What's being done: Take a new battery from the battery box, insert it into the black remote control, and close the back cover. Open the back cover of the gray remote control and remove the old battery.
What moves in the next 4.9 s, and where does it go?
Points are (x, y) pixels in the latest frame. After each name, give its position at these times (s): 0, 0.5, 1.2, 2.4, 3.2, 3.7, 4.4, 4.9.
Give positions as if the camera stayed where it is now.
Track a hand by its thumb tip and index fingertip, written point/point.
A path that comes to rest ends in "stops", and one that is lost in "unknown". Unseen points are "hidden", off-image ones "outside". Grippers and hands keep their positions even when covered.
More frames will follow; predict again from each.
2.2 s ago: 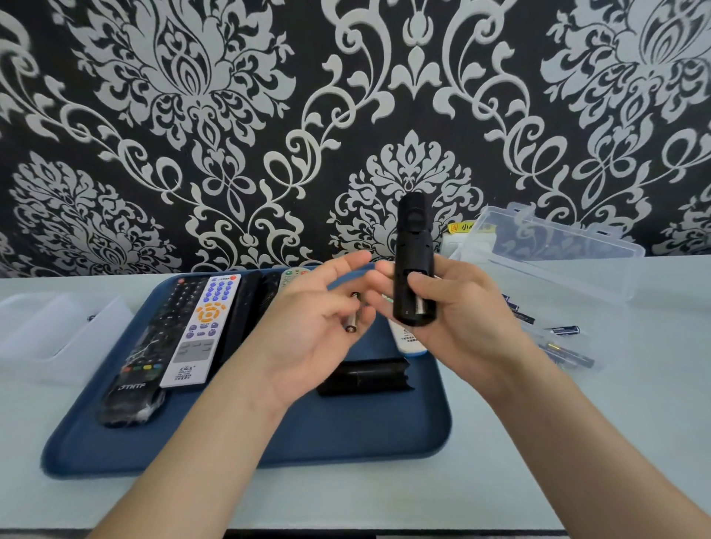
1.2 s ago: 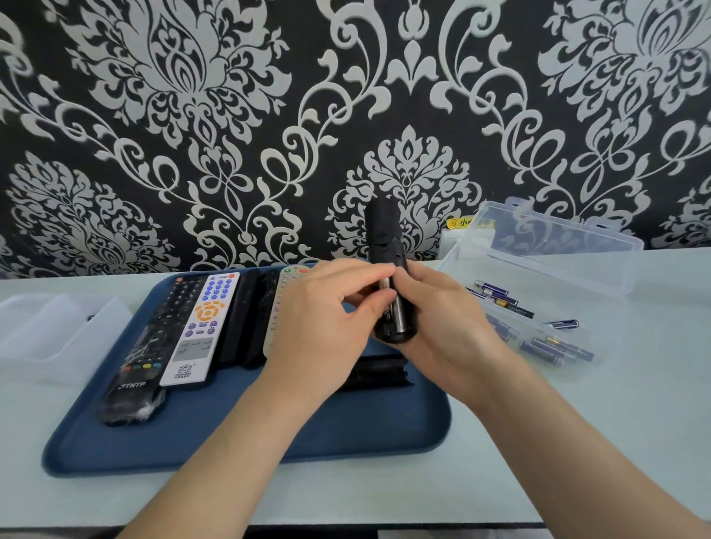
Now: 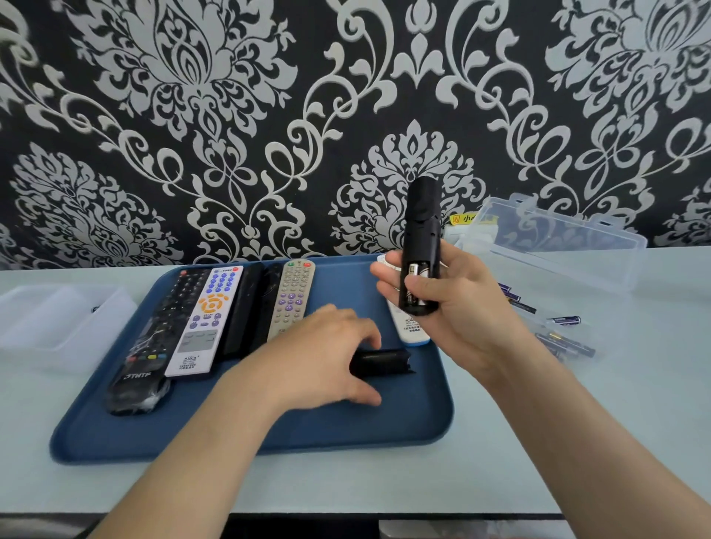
slim black remote control: (421, 244) (398, 246) (396, 274) (371, 269) (361, 289) (356, 282) (364, 303) (355, 294)
long black battery cover: (373, 362) (375, 285) (396, 305) (377, 293) (378, 306) (371, 298) hidden hidden
gray remote with black back: (291, 300) (291, 300) (291, 300) (291, 300) (291, 300) (291, 300) (291, 300) (275, 277)
left hand: (385, 392)/(383, 349) (392, 284)/(378, 240) (425, 350)/(411, 245) (404, 359)/(362, 220) (395, 340)/(329, 217) (377, 322)/(332, 236) (380, 358)/(370, 308) (336, 302)/(335, 269)
right hand: (403, 285)/(392, 255) (406, 252)/(372, 251) (392, 264)/(377, 266) (368, 271)/(352, 278) (376, 371)/(327, 286) (363, 345)/(333, 286) (393, 338)/(378, 312) (366, 359)/(354, 317)

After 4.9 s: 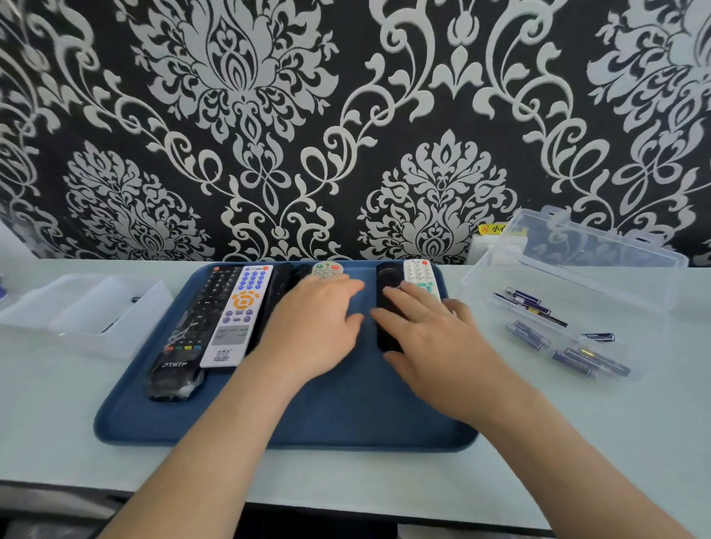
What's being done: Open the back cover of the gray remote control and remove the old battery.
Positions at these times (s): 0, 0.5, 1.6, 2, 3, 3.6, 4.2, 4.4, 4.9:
gray remote with black back: (323, 278) (322, 304) (423, 268) (458, 277) (423, 277) (407, 281) (400, 292) (398, 289) (425, 316)
small labeled battery cover: hidden hidden (407, 315) (428, 317) (357, 392) stops
purple battery: hidden hidden hidden hidden (416, 295) (400, 305) (391, 290) (329, 255) (373, 304)
purple battery: hidden hidden hidden hidden (429, 297) (411, 303) (404, 314) (408, 306) (425, 280)
left hand: (364, 306)/(364, 273) (345, 338)/(339, 289) (420, 300)/(411, 248) (436, 320)/(440, 246) (397, 307)/(393, 301) (405, 320)/(401, 291) (392, 297)/(401, 247) (341, 264)/(365, 210) (429, 296)/(418, 297)
right hand: (391, 364)/(380, 322) (379, 357)/(380, 355) (411, 280)/(369, 278) (439, 304)/(397, 278) (434, 261)/(395, 280) (422, 270)/(384, 287) (402, 278)/(373, 285) (399, 293)/(386, 298) (426, 247)/(397, 263)

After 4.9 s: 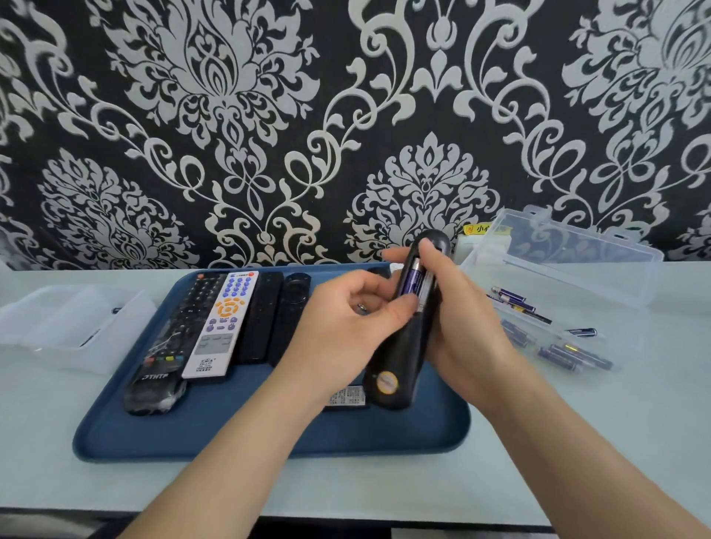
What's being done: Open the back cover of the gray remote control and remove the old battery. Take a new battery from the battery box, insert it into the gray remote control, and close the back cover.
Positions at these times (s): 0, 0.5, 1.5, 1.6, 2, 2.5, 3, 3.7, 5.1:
gray remote with black back: (408, 320) (410, 336) (407, 340) (410, 331) (329, 317) (171, 248) (229, 289) (565, 248) (617, 252)
purple battery: (361, 308) (360, 303) (357, 293) (345, 291) (271, 287) hidden hidden hidden hidden
purple battery: (412, 282) (403, 303) (375, 290) (373, 280) (278, 278) hidden hidden hidden hidden
clear hinged battery box: (557, 302) (557, 302) (557, 302) (557, 302) (557, 302) (557, 302) (557, 302) (557, 302) (503, 290)
left hand: (417, 298)/(405, 299) (408, 312)/(398, 291) (400, 285)/(382, 270) (391, 274)/(387, 267) (270, 260)/(279, 241) (74, 276)/(97, 269) (183, 240)/(196, 210) (522, 316)/(528, 304) (567, 352)/(568, 348)
right hand: (412, 249)/(384, 266) (414, 252)/(380, 289) (392, 258)/(362, 289) (385, 267)/(362, 276) (298, 257)/(282, 259) (178, 237)/(182, 240) (225, 305)/(219, 293) (563, 287)/(559, 249) (607, 280)/(615, 259)

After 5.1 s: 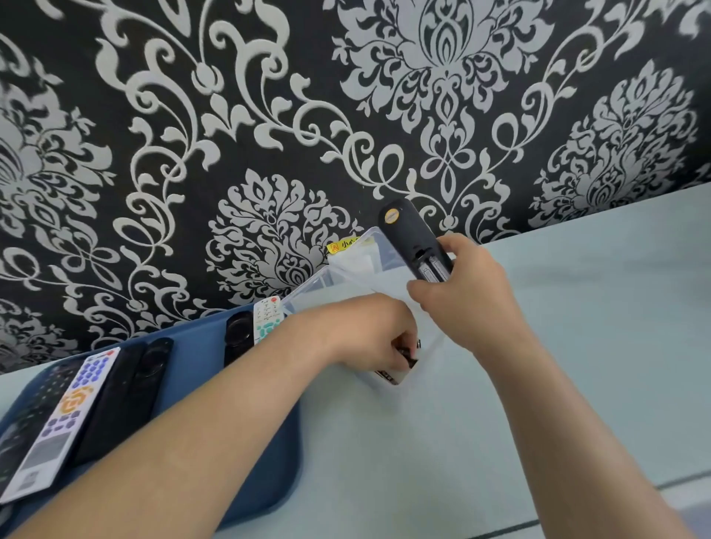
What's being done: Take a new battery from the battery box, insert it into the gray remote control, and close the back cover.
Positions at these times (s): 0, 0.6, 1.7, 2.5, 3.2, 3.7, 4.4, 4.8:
gray remote with black back: (420, 251) (297, 267) (226, 312) (182, 335) (217, 319) (217, 325) (203, 334) (203, 340)
black and gold battery: hidden (253, 314) (220, 346) (198, 366) (232, 337) (231, 346) (220, 360) (215, 344)
black and gold battery: hidden (235, 312) (194, 382) (152, 361) (189, 351) (157, 342) (196, 351) (202, 349)
clear hinged battery box: (372, 300) (426, 297) stops
left hand: (407, 358)/(408, 354) (263, 335)/(270, 291) (220, 363)/(220, 346) (207, 347)/(191, 332) (184, 361)/(192, 335) (156, 330)/(135, 317) (187, 337)/(189, 322) (184, 348)/(198, 326)
right hand: (418, 280)/(420, 258) (264, 292)/(278, 272) (224, 289)/(221, 314) (170, 340)/(170, 319) (201, 342)/(202, 322) (195, 337)/(205, 326) (216, 332)/(186, 329) (192, 357)/(185, 335)

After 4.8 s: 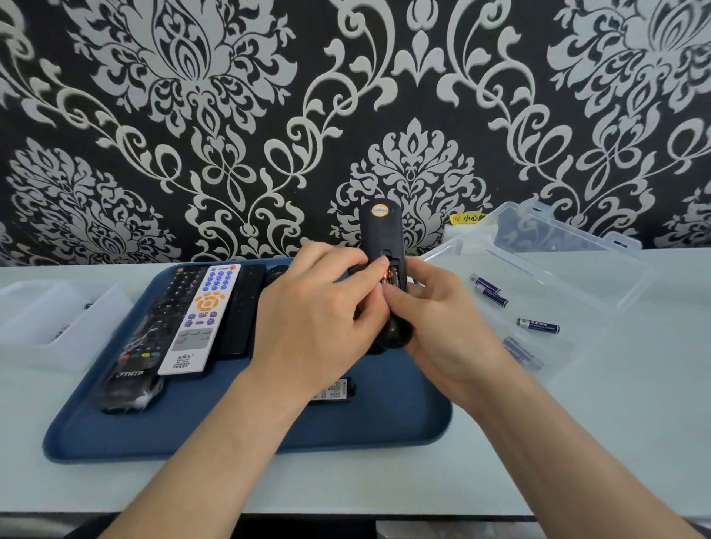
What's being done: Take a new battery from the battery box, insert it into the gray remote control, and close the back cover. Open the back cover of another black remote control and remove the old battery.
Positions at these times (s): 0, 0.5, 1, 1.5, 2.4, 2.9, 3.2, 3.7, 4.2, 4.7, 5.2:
gray remote with black back: (386, 272) (386, 274) (379, 270) (373, 270) (375, 270) (326, 297) (332, 306) (330, 300) stops
small labeled battery cover: (331, 390) (331, 390) (329, 389) (360, 290) (360, 284) hidden hidden hidden hidden hidden hidden
slim black remote control: (274, 278) (274, 278) (274, 278) (274, 278) (274, 278) (274, 278) (274, 278) (274, 278) (279, 294) (373, 259) (368, 265)
left hand: (373, 275)/(382, 258) (370, 298)/(383, 290) (349, 398)/(374, 377) (355, 265)/(353, 244) (385, 280)/(383, 247) (319, 291)/(324, 258) (328, 303)/(328, 280) (324, 298)/(328, 286) (283, 307)/(279, 304) (375, 285)/(367, 268) (362, 254)/(376, 293)
right hand: (374, 285)/(363, 264) (384, 299)/(370, 277) (380, 312)/(365, 260) (403, 242)/(351, 266) (394, 255)/(349, 259) (370, 346)/(367, 301) (373, 344)/(373, 314) (341, 344)/(352, 296) (347, 307)/(339, 286) (374, 273)/(342, 267) (382, 253)/(341, 291)

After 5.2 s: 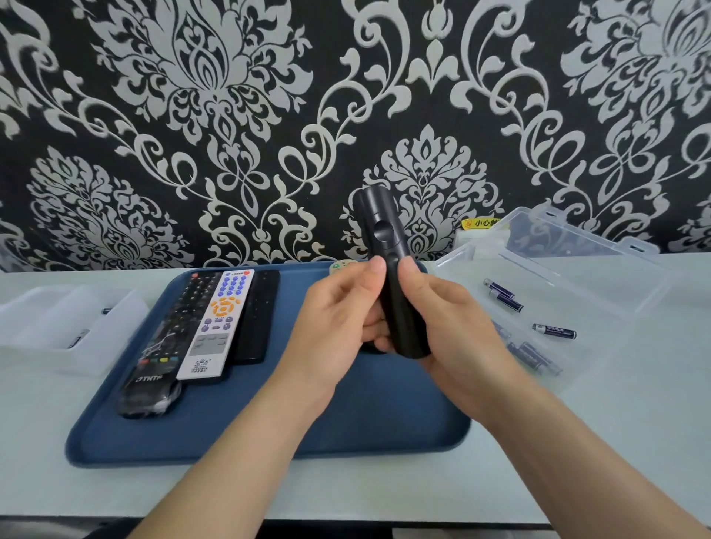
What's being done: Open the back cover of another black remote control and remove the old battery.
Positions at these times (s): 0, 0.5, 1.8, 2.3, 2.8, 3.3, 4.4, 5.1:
slim black remote control: (392, 271) (406, 271) (432, 270) (473, 258) (428, 298) (427, 301) (420, 309) (453, 278)
long black battery cover: (403, 306) (409, 297) (405, 293) (381, 319) (374, 413) stops
purple battery: hidden hidden hidden (427, 287) (413, 341) (409, 340) (405, 349) hidden
left hand: (382, 260)/(395, 299) (437, 321)/(414, 241) (426, 322)/(405, 276) (384, 343)/(380, 306) (360, 327)/(362, 326) (414, 359)/(405, 320) (425, 349)/(412, 323) (427, 311)/(432, 319)
right hand: (402, 259)/(360, 296) (403, 267)/(378, 269) (428, 258)/(423, 251) (475, 227)/(465, 234) (441, 247)/(402, 254) (441, 247)/(392, 255) (427, 252)/(382, 270) (472, 235)/(446, 230)

